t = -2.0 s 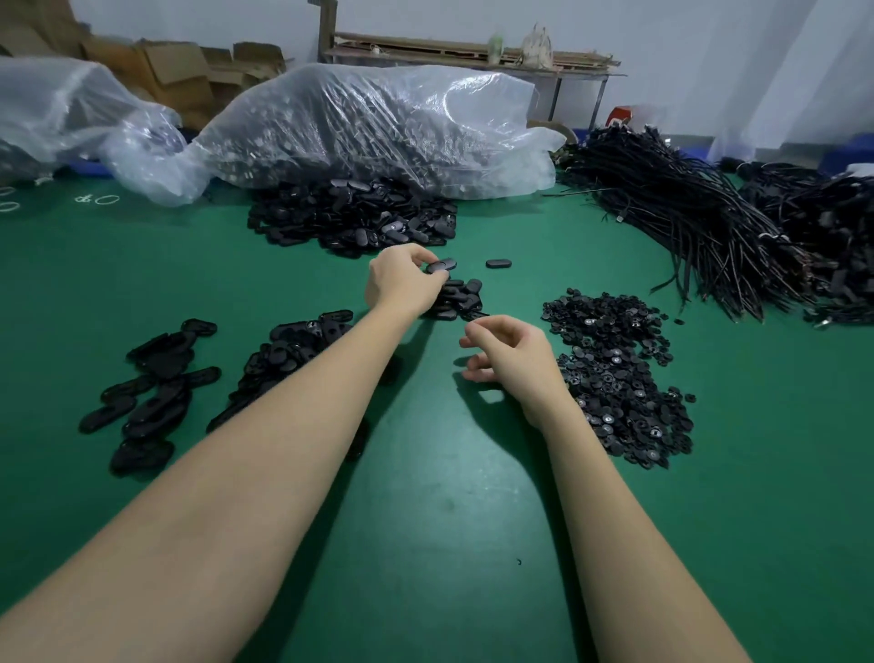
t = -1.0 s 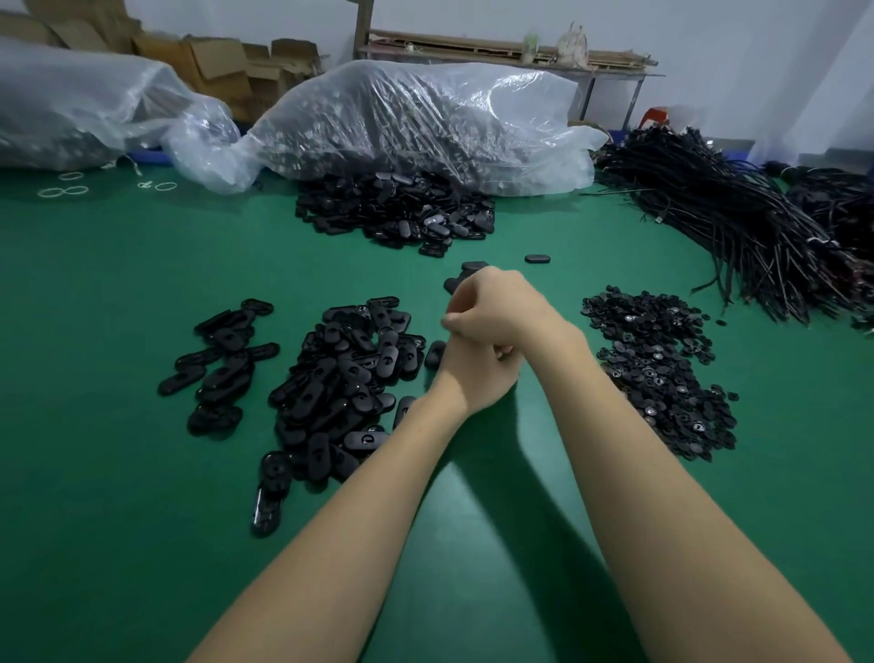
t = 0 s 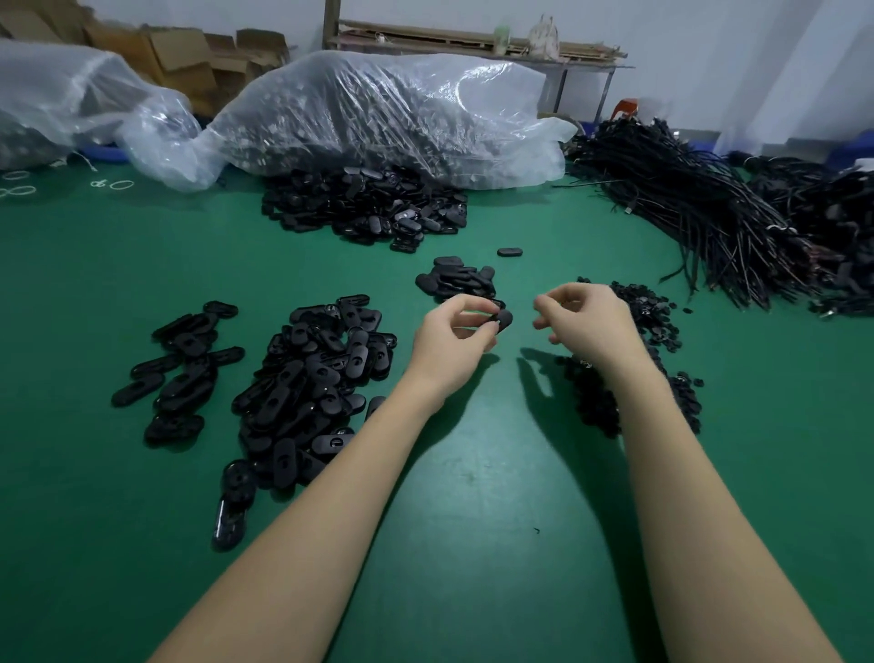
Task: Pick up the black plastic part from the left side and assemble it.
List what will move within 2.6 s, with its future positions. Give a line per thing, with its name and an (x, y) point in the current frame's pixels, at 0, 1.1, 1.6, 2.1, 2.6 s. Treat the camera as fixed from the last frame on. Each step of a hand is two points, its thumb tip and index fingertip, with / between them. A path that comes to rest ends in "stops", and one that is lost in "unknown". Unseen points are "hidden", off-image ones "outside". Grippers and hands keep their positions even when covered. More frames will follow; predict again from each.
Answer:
right hand: (540, 296)/(534, 307) (505, 316)/(506, 318) (498, 321)/(503, 322) (492, 327)/(495, 325) (493, 328)/(502, 327)

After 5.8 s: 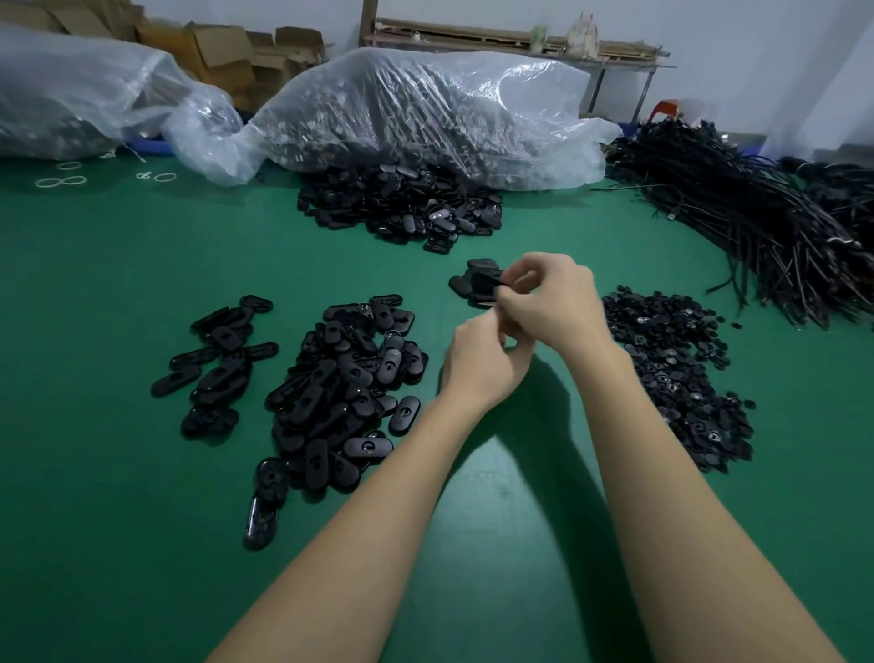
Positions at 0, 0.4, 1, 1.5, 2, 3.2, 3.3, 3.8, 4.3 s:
black oval plastic part: (503, 297) (549, 317) (533, 318) (527, 309) (534, 304) (524, 323) (527, 325) stops
small black round insert: hidden hidden (592, 368) (568, 303) (544, 306) hidden hidden hidden hidden
left hand: (525, 336)/(519, 328) (527, 311)/(547, 311) (533, 323)/(530, 304) (521, 313)/(510, 304) (534, 312)/(528, 299) (527, 330)/(521, 322) stops
right hand: (501, 287)/(498, 283) (562, 314)/(552, 305) (585, 369)/(591, 364) (575, 299)/(573, 301) (550, 303)/(552, 306) (539, 323)/(543, 323) (539, 327)/(545, 327) stops

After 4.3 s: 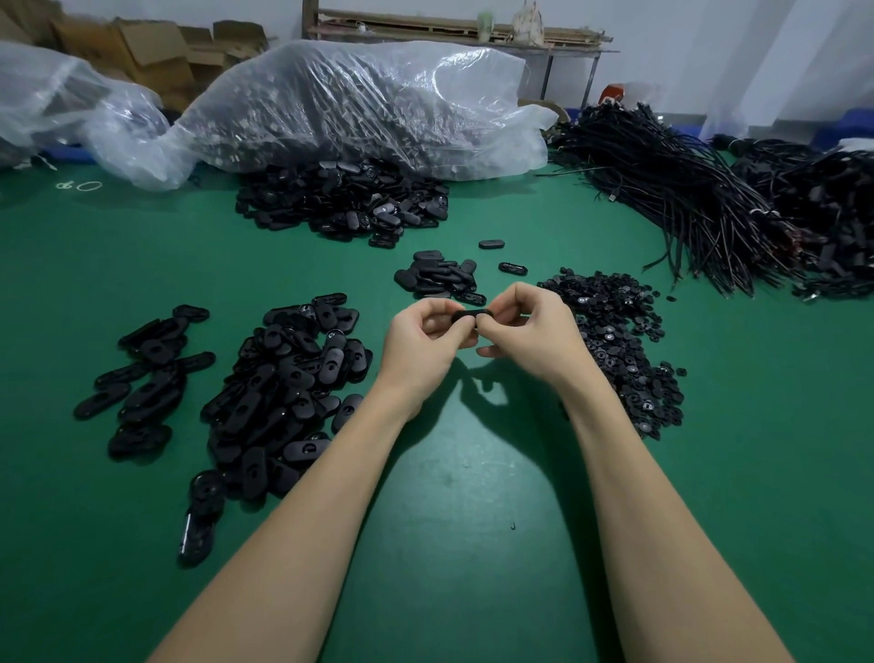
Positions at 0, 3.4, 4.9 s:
black oval plastic part: hidden (442, 293) (456, 308)
left hand: (467, 320)/(462, 314) (457, 319)/(453, 324) (445, 316)/(450, 295)
right hand: (478, 320)/(487, 320) (449, 279)/(446, 276) (566, 320)/(551, 314)

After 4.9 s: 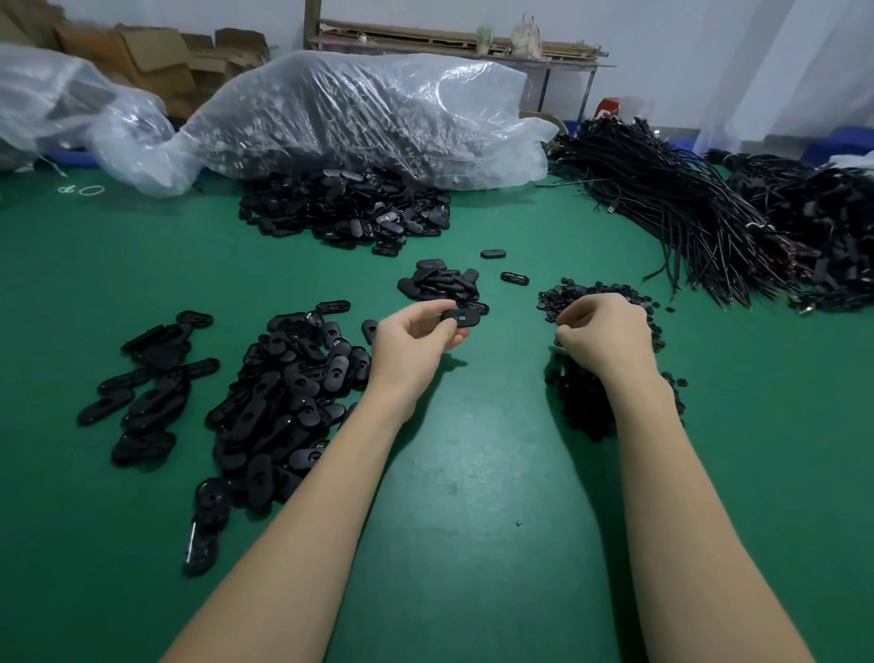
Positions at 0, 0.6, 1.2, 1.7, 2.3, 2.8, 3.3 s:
small black round insert: (557, 329) (474, 317) (470, 315) (474, 316) hidden hidden hidden
left hand: (450, 324)/(455, 304) (460, 326)/(462, 305) (467, 327)/(465, 304) (460, 327)/(467, 310) (456, 332)/(457, 322) (457, 335)/(460, 327) (453, 312)/(451, 298)
right hand: (569, 330)/(554, 324) (479, 326)/(478, 316) (473, 323)/(476, 316) (471, 322)/(483, 311) (464, 329)/(471, 326) (460, 341)/(475, 340) (481, 302)/(480, 311)

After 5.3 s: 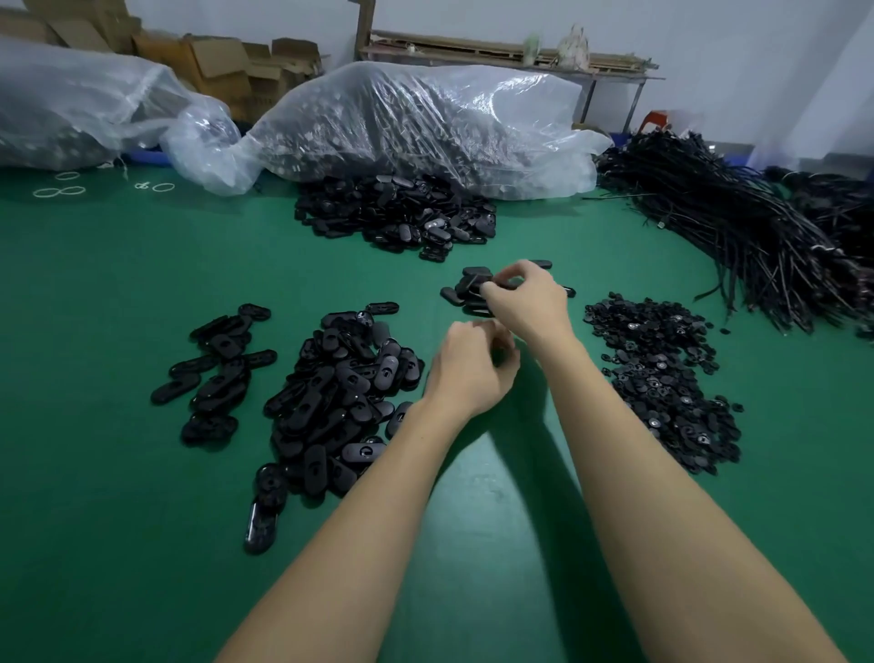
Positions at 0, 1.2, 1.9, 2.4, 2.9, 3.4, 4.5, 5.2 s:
black oval plastic part: (492, 291) (527, 334) (526, 336) (529, 330) (531, 331) (530, 336) (517, 340) (516, 346)
small black round insert: hidden (593, 393) (567, 345) (538, 331) (535, 333) (532, 336) hidden hidden
left hand: (512, 349)/(508, 350) (516, 340)/(533, 329) (521, 351)/(528, 323) (520, 337)/(520, 315) (525, 338)/(529, 317) (528, 345)/(533, 324) (515, 348)/(516, 338) (512, 352)/(515, 344)
right hand: (487, 285)/(492, 281) (593, 397)/(594, 387) (564, 349)/(566, 347) (546, 331)/(544, 329) (543, 332)/(544, 331) (536, 334)/(541, 331) (525, 346)/(530, 346) (518, 356)/(528, 355)

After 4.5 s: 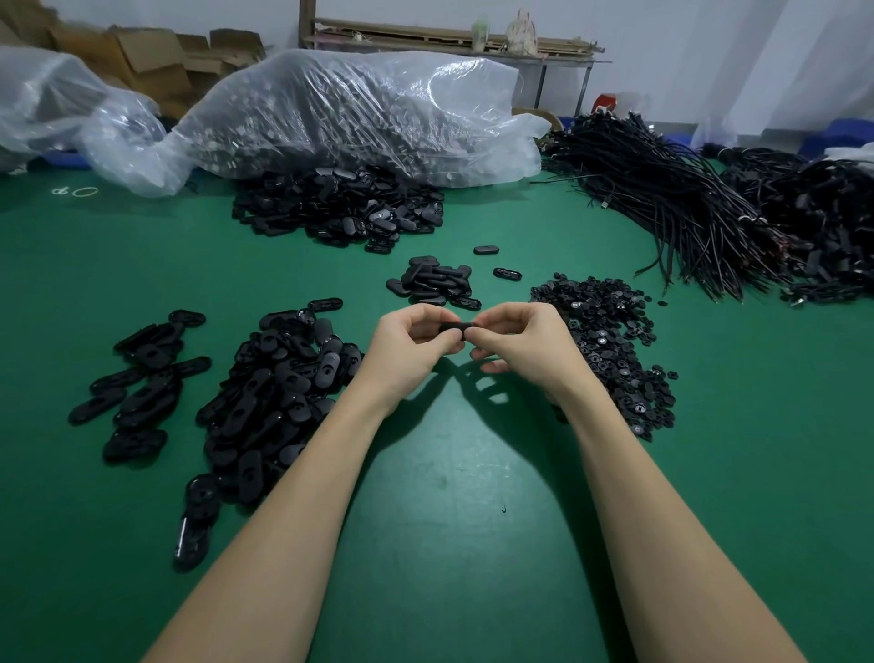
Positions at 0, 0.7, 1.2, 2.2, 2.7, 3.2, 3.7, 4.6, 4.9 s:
black oval plastic part: (457, 327) (458, 332) (456, 318) (422, 269) stops
black oval plastic part: (325, 303) (325, 303) (325, 303) (325, 303) (325, 303) (389, 272) (459, 311) (448, 326) (452, 329)
small black round insert: hidden hidden hidden hidden hidden hidden hidden (527, 306) (470, 316)
right hand: (467, 332)/(472, 332) (462, 342)/(471, 340) (473, 313)/(477, 314) (468, 310)/(464, 311) (351, 306)/(328, 279) (408, 274)/(404, 275) (477, 298)/(474, 301) (532, 293)/(522, 305) (473, 316)/(469, 319)

